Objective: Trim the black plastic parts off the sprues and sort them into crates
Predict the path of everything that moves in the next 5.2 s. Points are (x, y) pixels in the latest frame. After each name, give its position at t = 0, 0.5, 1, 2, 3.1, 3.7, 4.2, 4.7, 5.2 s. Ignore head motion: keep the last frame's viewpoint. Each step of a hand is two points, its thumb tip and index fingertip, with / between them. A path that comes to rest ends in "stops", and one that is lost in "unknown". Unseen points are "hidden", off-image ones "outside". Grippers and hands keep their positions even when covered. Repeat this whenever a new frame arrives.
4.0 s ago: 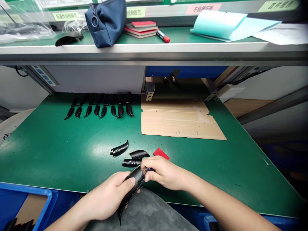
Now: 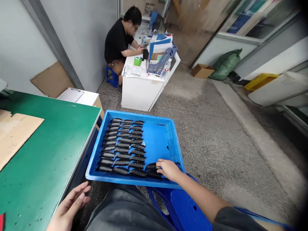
left hand: (85, 192)/(87, 184) outside outside unknown

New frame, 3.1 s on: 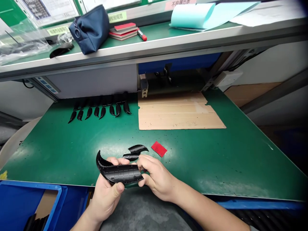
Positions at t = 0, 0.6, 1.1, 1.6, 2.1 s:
blue utility knife: (145, 172) (147, 175) (147, 167) (164, 154) hidden
nested pair of curved black plastic parts: (119, 173) (117, 167) (119, 159) stops
left hand: (120, 181)/(115, 163) (118, 175)/(115, 158) (118, 165)/(116, 149) (118, 162)/(117, 149) (119, 162)/(117, 149)
right hand: (142, 184)/(140, 176) (146, 188)/(146, 188) (130, 173)/(130, 173) (129, 167)/(135, 158) (128, 169)/(133, 171)

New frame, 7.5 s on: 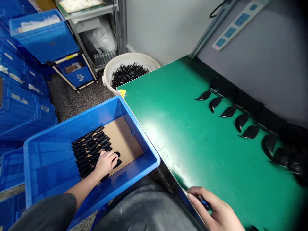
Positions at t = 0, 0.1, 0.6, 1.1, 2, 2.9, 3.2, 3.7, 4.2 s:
blue utility knife: (204, 203) (195, 196) (198, 193) (200, 200) outside (226, 210) (207, 202) (203, 197) (205, 199)
nested pair of curved black plastic parts: (116, 158) (124, 156) (133, 154) (133, 149) (179, 207) (112, 139) (111, 155) (115, 162) hidden
left hand: (117, 158)/(117, 159) (125, 162)/(126, 163) (126, 149)/(124, 146) (136, 152)/(134, 149) (173, 187)/(173, 198) (117, 141)/(114, 140) (112, 155)/(110, 153) (116, 160)/(116, 155) (120, 164)/(121, 161)
right hand: (188, 195)/(187, 194) (179, 187)/(177, 190) (184, 185)/(183, 184) (188, 192)/(184, 190) outside (206, 200)/(209, 201) (192, 196)/(195, 197) (189, 193)/(191, 193) (192, 195)/(194, 194)

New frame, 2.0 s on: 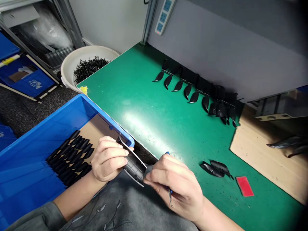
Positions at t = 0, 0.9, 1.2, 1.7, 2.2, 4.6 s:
blue utility knife: (169, 180) (171, 155) (162, 156) (160, 154) (162, 155) hidden
nested pair of curved black plastic parts: (133, 166) (86, 138) (94, 155) (100, 159) hidden (99, 161)
left hand: (127, 154)/(127, 161) (91, 139)/(89, 139) (95, 154)/(92, 153) (100, 157)/(99, 153) (105, 160)/(106, 156) (83, 142)/(80, 140)
right hand: (149, 179)/(145, 177) (160, 154)/(163, 154) (153, 156)/(156, 156) stops

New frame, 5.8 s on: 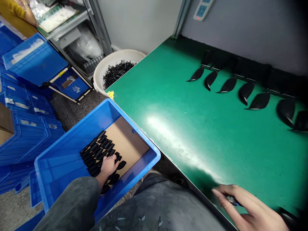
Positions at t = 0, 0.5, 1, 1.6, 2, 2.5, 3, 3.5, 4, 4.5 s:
blue utility knife: (233, 201) (289, 225) outside hidden outside hidden hidden hidden hidden hidden
left hand: (119, 162)/(116, 159) (123, 166)/(119, 164) (223, 182)/(213, 173) unknown
right hand: (217, 197)/(217, 193) (260, 214)/(261, 212) outside unknown

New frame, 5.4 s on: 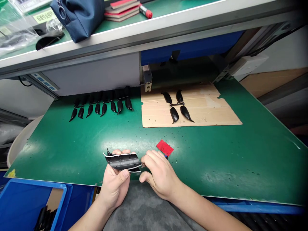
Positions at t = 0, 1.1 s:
left hand: (127, 169)/(118, 149) (127, 172)/(120, 155)

